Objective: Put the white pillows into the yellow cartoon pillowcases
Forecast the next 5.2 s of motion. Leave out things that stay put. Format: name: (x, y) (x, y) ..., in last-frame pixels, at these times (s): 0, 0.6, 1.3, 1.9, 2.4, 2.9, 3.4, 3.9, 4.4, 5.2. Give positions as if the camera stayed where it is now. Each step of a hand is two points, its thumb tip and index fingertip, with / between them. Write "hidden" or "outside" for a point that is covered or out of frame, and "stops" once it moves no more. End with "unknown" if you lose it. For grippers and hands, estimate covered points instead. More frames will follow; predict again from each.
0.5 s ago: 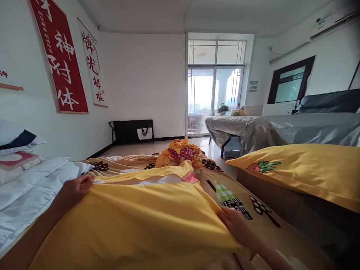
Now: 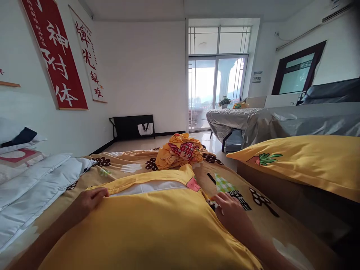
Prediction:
yellow cartoon pillowcase: (146, 224) (134, 204) (145, 196) (144, 192) (141, 192) (141, 190) (141, 189) stops
white pillow: (147, 187) (133, 191) (133, 195) (140, 201) (137, 202) (137, 200) (138, 200) (136, 202) (137, 200) (138, 200)
left hand: (110, 191)/(108, 203) (180, 209)/(184, 199) (182, 198)/(185, 198) (187, 190)/(191, 186) (186, 189)/(190, 186) (185, 187)/(189, 176) (186, 186)/(192, 177) (182, 176)/(184, 176) (186, 182)/(187, 173) (184, 178)/(183, 171)
right hand: (218, 208)/(210, 205) (172, 182)/(172, 182) (187, 176)/(182, 175) (190, 180)/(185, 182) (187, 175)/(183, 172) (190, 174)/(185, 174) (188, 176)/(184, 171) (188, 173)/(186, 167) (191, 173)/(186, 170) (192, 174)/(185, 170)

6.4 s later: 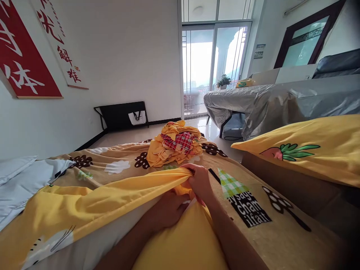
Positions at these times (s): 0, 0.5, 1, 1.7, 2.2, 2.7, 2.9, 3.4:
white pillow: (107, 235) (110, 236) (110, 235) (107, 237) (108, 237) (103, 241) stops
left hand: (188, 203)/(191, 208) (185, 201)/(194, 198) (183, 196)/(189, 193) (183, 193)/(190, 184) (183, 194)/(188, 195) (180, 190)/(186, 184) (186, 197)/(192, 198) (180, 188)/(180, 174)
right hand: (188, 179)/(179, 171) (191, 180)/(185, 179) (190, 181)/(181, 177) (188, 179)/(179, 176) (186, 180)/(177, 177) (186, 180)/(174, 167) (186, 181)/(174, 166) (181, 180)/(171, 165)

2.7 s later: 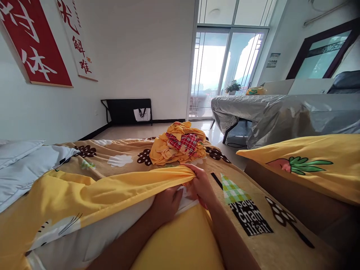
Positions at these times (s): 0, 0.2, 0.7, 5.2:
left hand: (184, 190)/(191, 184) (190, 197)/(196, 199) (184, 187)/(184, 174) (180, 182)/(177, 174)

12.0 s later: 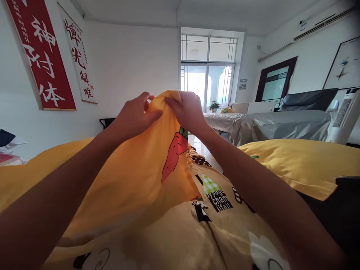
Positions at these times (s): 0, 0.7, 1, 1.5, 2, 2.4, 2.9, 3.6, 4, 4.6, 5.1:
yellow cartoon pillowcase: (115, 184) (125, 193) (124, 183) (99, 175) (116, 173) (107, 185) (109, 187) (108, 190) (105, 194) (97, 176) (83, 190)
white pillow: hidden hidden hidden (101, 219) (118, 215) (101, 211) hidden hidden hidden hidden hidden
left hand: (153, 112)/(152, 106) (189, 120)/(180, 127) (174, 107)/(162, 115) (134, 79)/(122, 90) (175, 95)/(161, 105) (148, 123)/(137, 128) (167, 138)/(163, 139) (179, 135)/(167, 142) (180, 136)/(163, 141) (150, 99)/(130, 107) (153, 122)/(141, 128)
right hand: (167, 97)/(174, 109) (173, 164)/(174, 162) (170, 157)/(171, 155) (148, 148)/(153, 146) (153, 173)/(152, 177) (152, 178)/(151, 179) (164, 167)/(165, 171) (173, 151)/(171, 154) (175, 168)/(174, 170) (150, 200)/(152, 204) (132, 214)/(130, 221)

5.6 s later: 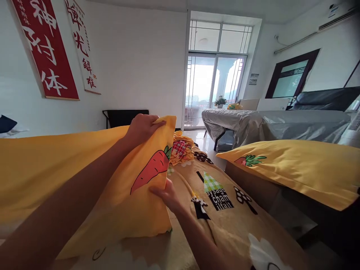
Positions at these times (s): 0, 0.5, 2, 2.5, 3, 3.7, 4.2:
yellow cartoon pillowcase: (90, 191) (79, 194) (100, 194) (107, 205) (111, 202) (102, 212) (84, 207)
white pillow: hidden hidden hidden (104, 183) (105, 181) (101, 194) (102, 235)
right hand: (151, 190)/(150, 182) (145, 192)/(147, 189) (164, 174)/(165, 175) (180, 194)/(180, 198) (180, 195)/(178, 194) (185, 188)/(182, 185) (151, 232)/(158, 218)

